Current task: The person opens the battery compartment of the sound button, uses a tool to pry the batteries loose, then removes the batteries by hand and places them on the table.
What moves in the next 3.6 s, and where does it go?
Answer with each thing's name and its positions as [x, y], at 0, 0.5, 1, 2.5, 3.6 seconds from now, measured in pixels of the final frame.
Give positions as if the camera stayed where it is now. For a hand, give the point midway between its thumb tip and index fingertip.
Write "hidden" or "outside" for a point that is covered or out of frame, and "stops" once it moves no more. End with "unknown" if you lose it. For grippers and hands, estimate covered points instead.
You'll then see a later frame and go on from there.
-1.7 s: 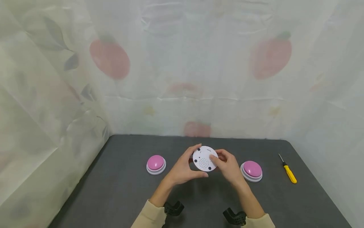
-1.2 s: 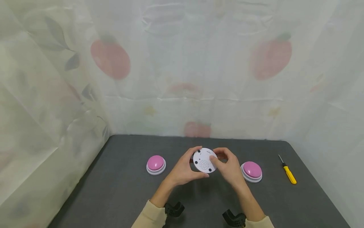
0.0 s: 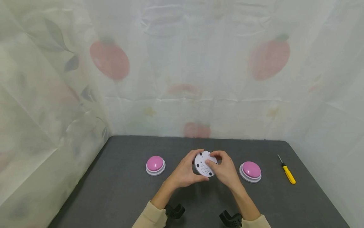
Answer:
pink and white sound button: [205, 163] [206, 163] [203, 164] [194, 173] [192, 172]
white battery cover: hidden hidden hidden [207, 158] [214, 146]
left hand: [202, 165] [202, 165] [201, 165] [191, 174] [189, 173]
right hand: [205, 159] [206, 159] [203, 159] [206, 159] [213, 145]

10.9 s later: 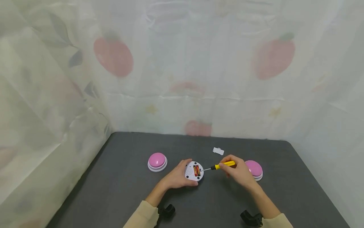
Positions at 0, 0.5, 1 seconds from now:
right hand: [217, 166] [213, 169] [211, 172]

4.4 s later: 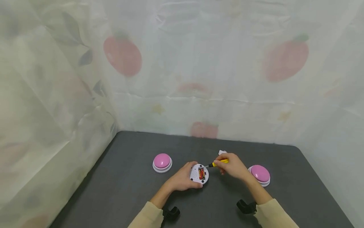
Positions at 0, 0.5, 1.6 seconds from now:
right hand: [211, 164] [212, 165] [219, 164]

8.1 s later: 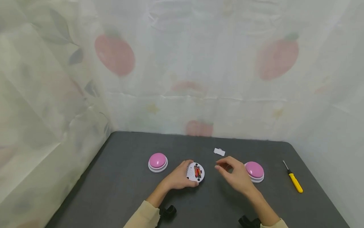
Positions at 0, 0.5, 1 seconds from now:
right hand: [213, 167] [203, 173] [197, 176]

